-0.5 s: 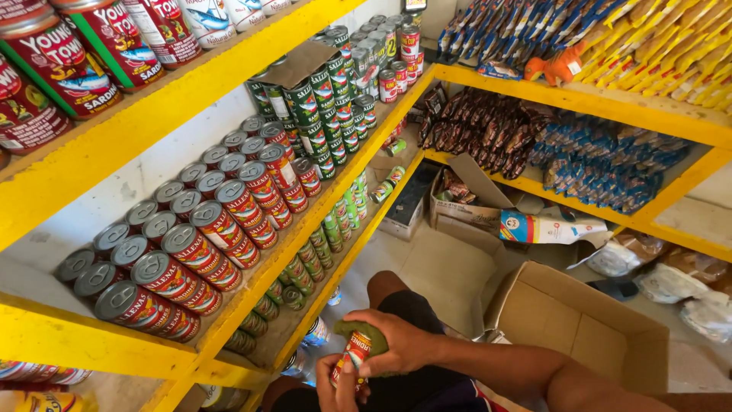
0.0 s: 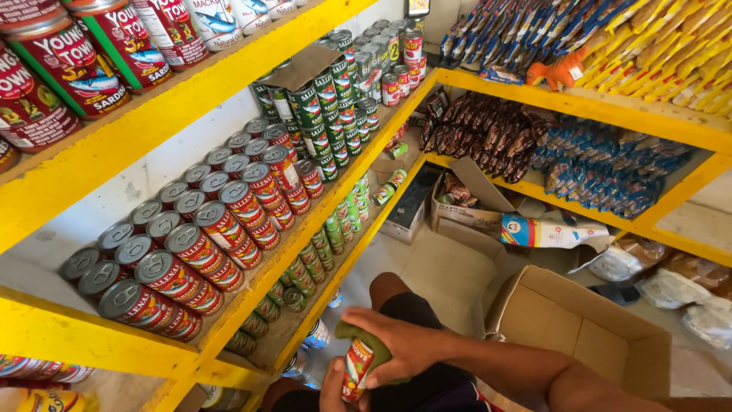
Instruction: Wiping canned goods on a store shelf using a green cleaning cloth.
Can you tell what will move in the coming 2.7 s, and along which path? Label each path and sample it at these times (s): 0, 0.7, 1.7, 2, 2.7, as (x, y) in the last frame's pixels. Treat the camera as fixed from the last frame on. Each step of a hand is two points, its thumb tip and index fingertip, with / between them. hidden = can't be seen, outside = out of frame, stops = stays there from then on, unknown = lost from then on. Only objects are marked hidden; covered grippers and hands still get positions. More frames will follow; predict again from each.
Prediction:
green cleaning cloth: (366, 342) (366, 358) (368, 360) (370, 355) (374, 354)
left hand: (335, 367)/(356, 366) (348, 374)/(356, 365) (341, 370)/(353, 356) (344, 371)/(354, 358) (351, 378)/(343, 372)
right hand: (373, 385)/(349, 318) (377, 407)/(346, 332) (384, 408)/(344, 339) (387, 389)/(347, 332) (363, 369)/(352, 346)

